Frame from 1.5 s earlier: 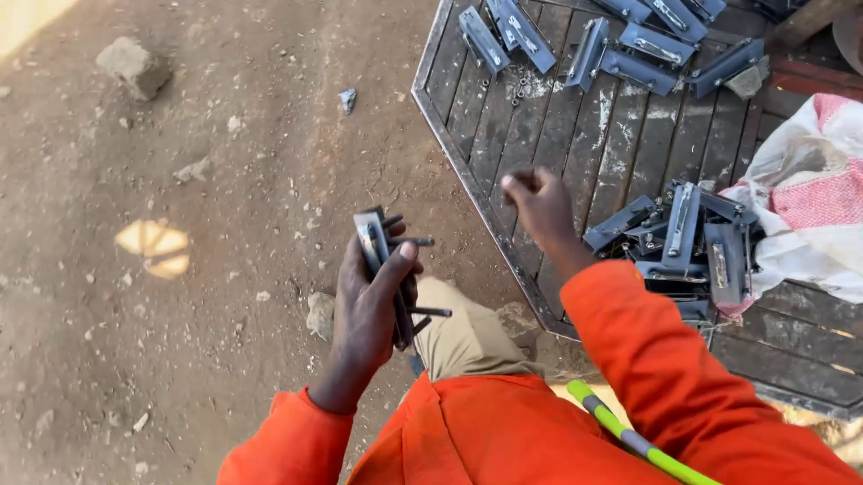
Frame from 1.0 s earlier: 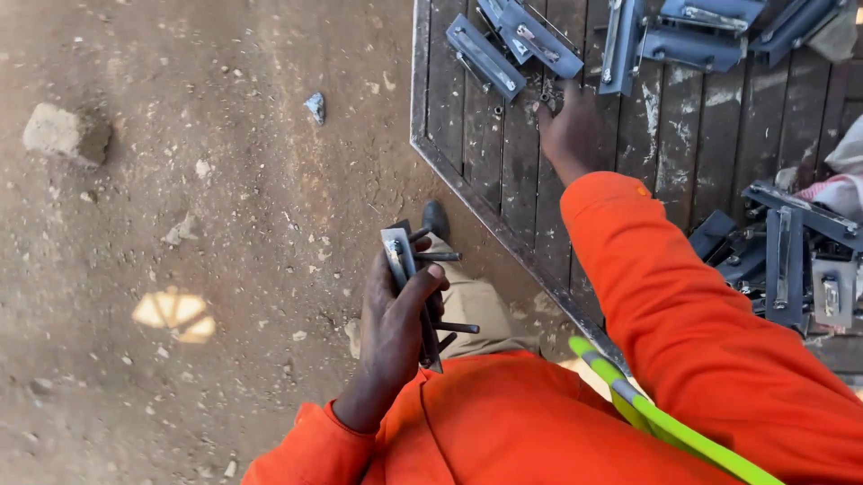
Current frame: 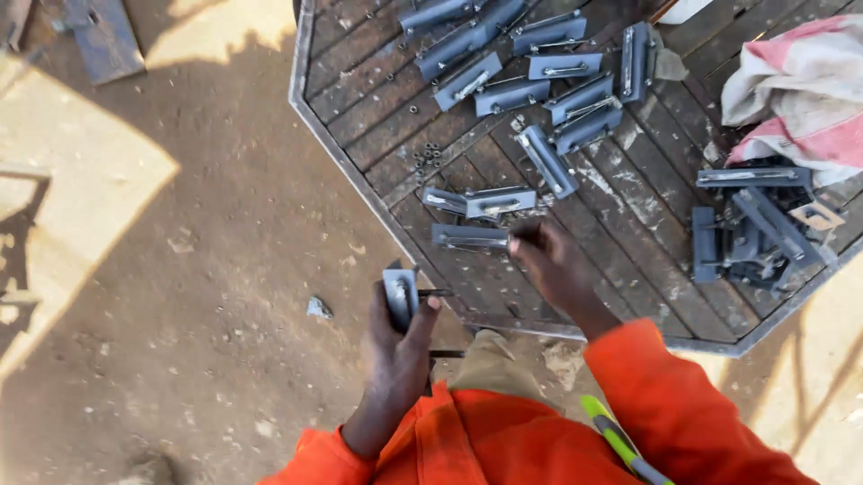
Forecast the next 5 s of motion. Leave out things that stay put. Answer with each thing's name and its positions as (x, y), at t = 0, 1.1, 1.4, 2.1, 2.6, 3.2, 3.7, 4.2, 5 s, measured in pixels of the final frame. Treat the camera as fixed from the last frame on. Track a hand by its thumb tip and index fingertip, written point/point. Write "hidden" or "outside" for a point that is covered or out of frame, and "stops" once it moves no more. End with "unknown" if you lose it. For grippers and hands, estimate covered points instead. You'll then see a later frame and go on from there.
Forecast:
gray metal bracket assembly with bolts: (403, 307) (494, 276) (494, 278) (488, 288) (487, 288) (496, 292) (480, 290) (478, 296) (483, 300)
small steel hex nut: hidden (539, 270) (554, 278) (540, 285) (543, 292) (540, 288) (538, 285) (534, 294) (533, 298)
left hand: (430, 299)/(414, 309) (519, 276)/(497, 260) (525, 282)/(495, 262) (516, 292)/(485, 271) (516, 293)/(485, 273) (525, 294)/(492, 269) (512, 287)/(489, 289) (512, 293)/(483, 287) (513, 302)/(481, 281)
right hand: (513, 245)/(508, 236) (538, 284)/(541, 266) (552, 285)/(555, 269) (542, 291)/(538, 277) (544, 298)/(548, 284) (556, 286)/(533, 290) (546, 283)/(557, 283) (533, 304)/(540, 286) (538, 302)/(534, 290)

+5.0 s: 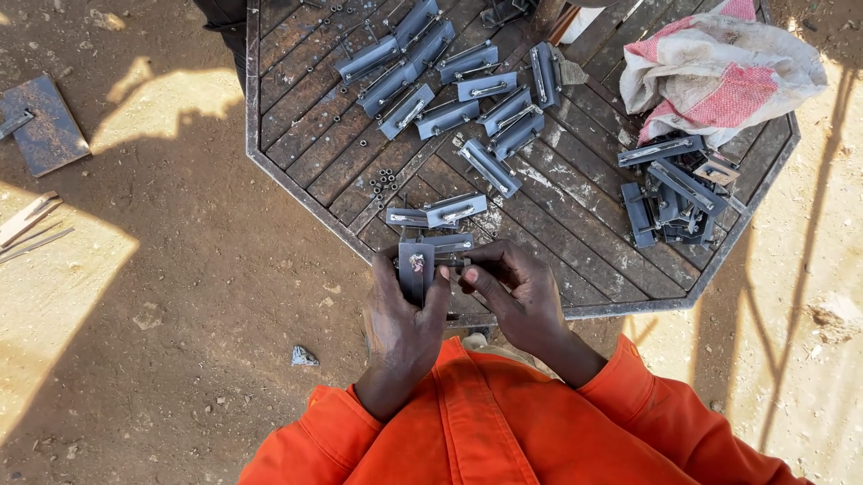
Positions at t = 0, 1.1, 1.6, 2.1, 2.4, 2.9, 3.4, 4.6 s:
gray metal bracket assembly with bolts: (417, 275) (429, 264) (430, 265) (424, 264) (421, 264) (422, 269) (407, 270) (382, 286)
small steel hex nut: (462, 265) hidden hidden hidden hidden hidden hidden (424, 277)
left hand: (444, 271)/(414, 257) (448, 265)/(425, 238) (456, 262)/(425, 237) (449, 263)/(425, 247) (446, 266)/(426, 251) (445, 264)/(422, 253) (431, 271)/(410, 259) (403, 284)/(385, 271)
right hand: (468, 268)/(463, 257) (482, 231)/(470, 259) (480, 235)/(479, 282) (479, 241)/(476, 289) (465, 256)/(468, 253) (473, 237)/(476, 285) (446, 248)/(458, 283) (468, 255)/(477, 271)

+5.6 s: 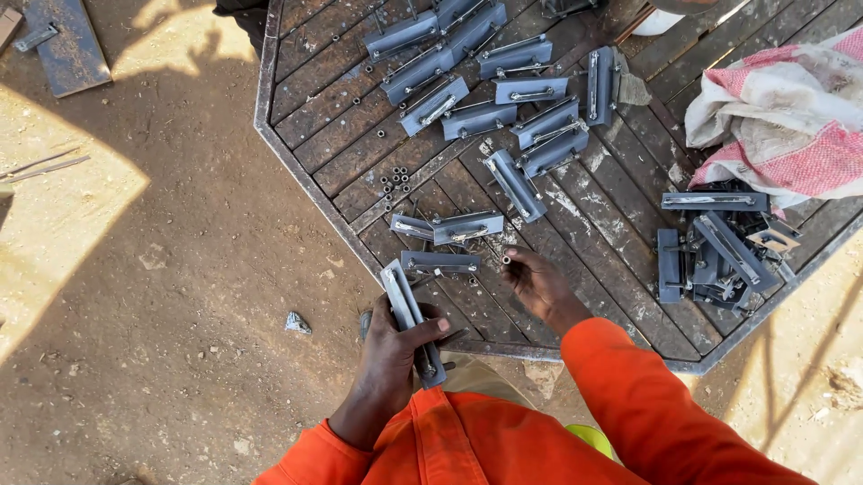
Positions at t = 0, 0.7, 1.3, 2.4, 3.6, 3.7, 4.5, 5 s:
gray metal bracket assembly with bolts: (411, 321) (379, 300) (360, 308) (363, 303) (346, 342) (348, 343) (359, 331) (365, 322)
small steel hex nut: hidden hidden hidden hidden (367, 292) (363, 298) (359, 356) (365, 358)
small steel hex nut: (507, 259) (442, 321) (427, 335) hidden (375, 370) (373, 377) (354, 408) hidden
left hand: (447, 322)/(418, 299) (424, 326)/(373, 262) (397, 346)/(341, 253) (398, 337)/(355, 258) (344, 342)/(354, 301) (343, 342)/(360, 302) (355, 301)/(375, 300) (360, 301)/(376, 306)
right hand: (509, 253)/(508, 252) (444, 333)/(442, 311) (419, 313)/(433, 347) (424, 316)/(417, 372) (465, 288)/(484, 279) (467, 283)/(484, 274) (393, 323)/(388, 298) (393, 308)/(387, 299)

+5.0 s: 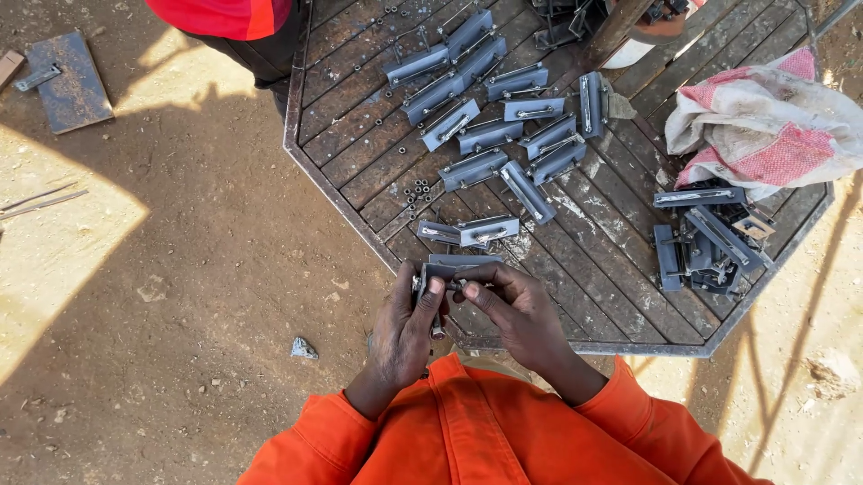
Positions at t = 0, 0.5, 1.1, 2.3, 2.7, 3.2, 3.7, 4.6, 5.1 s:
gray metal bracket assembly with bolts: (434, 299) (438, 302) (442, 312) (458, 313) (456, 316) (454, 318) (459, 322) stops
small steel hex nut: (437, 331) (448, 339) (449, 347) (464, 349) (462, 352) stops
small steel hex nut: (460, 286) (469, 294) hidden hidden hidden (482, 310) stops
left hand: (433, 278)/(440, 286) (443, 288)/(444, 287) (446, 294)/(453, 299) (461, 301)/(465, 302) (458, 299)/(466, 301) (459, 298)/(465, 300) (465, 308)/(469, 306) (463, 303)/(477, 296) (456, 303)/(471, 293)
right hand: (464, 281)/(455, 275) (471, 277)/(474, 315) (470, 308)/(461, 303) (491, 284)/(475, 329) (490, 294)/(484, 313) (485, 309)/(477, 302) (489, 292)/(505, 345) (504, 305)/(479, 330) (480, 332)/(485, 310)

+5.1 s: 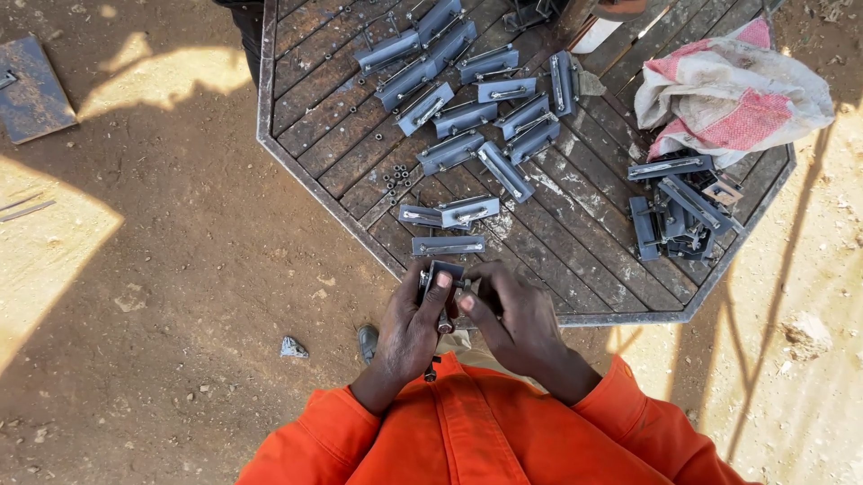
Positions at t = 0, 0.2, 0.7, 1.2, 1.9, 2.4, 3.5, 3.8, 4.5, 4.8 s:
gray metal bracket assembly with bolts: (441, 295) (445, 297) (442, 299) (441, 295) (424, 305) (401, 286) (402, 261) (407, 255) (406, 259) (403, 262)
small steel hex nut: (445, 327) (449, 332) (444, 333) (443, 330) (409, 288) (364, 242) (390, 226) (398, 221) stops
small steel hex nut: (430, 376) (431, 379) (429, 379) (427, 377) (428, 353) (400, 301) (419, 295) (429, 290) stops
left hand: (439, 273)/(454, 264) (447, 277)/(460, 267) (438, 278)/(454, 272) (438, 275)/(454, 267) (394, 261)/(418, 265) (359, 254)/(384, 247) (372, 219)/(391, 218) (377, 212)/(391, 206) (379, 214)/(393, 211) (377, 219)/(392, 220)
right hand: (464, 299)/(468, 279) (482, 276)/(472, 308) (479, 272)/(462, 311) (455, 288)/(458, 292) (466, 294)/(459, 282) (465, 281)/(464, 273) (442, 298)/(435, 307) (449, 285)/(443, 315) (444, 304)/(434, 299) (442, 310)/(432, 307)

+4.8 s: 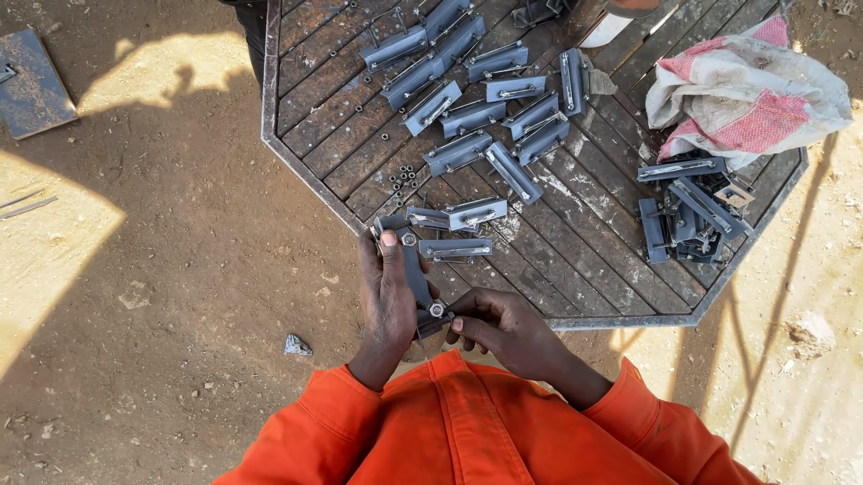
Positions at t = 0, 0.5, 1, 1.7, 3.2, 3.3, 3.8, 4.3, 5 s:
gray metal bracket assembly with bolts: (414, 275) (418, 278) (422, 281) (423, 280) (431, 287) (439, 289) (487, 286) (599, 273) (740, 195)
small steel hex nut: (409, 238) (418, 241) (418, 247) (416, 247) (417, 254) (426, 256) (506, 274) hidden hidden
small steel hex nut: (437, 309) (442, 314) (442, 320) (442, 319) (444, 328) (452, 331) hidden hidden hidden
left hand: (388, 232)/(402, 231) (392, 234)/(403, 228) (396, 240)/(412, 229) (394, 241)/(412, 233) (402, 250)/(420, 236) (408, 252)/(429, 241) (476, 259)/(459, 246) (547, 249)/(538, 240) (524, 232)/(537, 247)
right hand: (453, 323)/(442, 320) (455, 306)/(458, 343) (458, 307)/(459, 345) (449, 328)/(453, 318) (462, 332)/(467, 331) (481, 301)/(477, 332) (505, 298)/(484, 276) (631, 259)/(579, 251) (732, 200)/(758, 185)

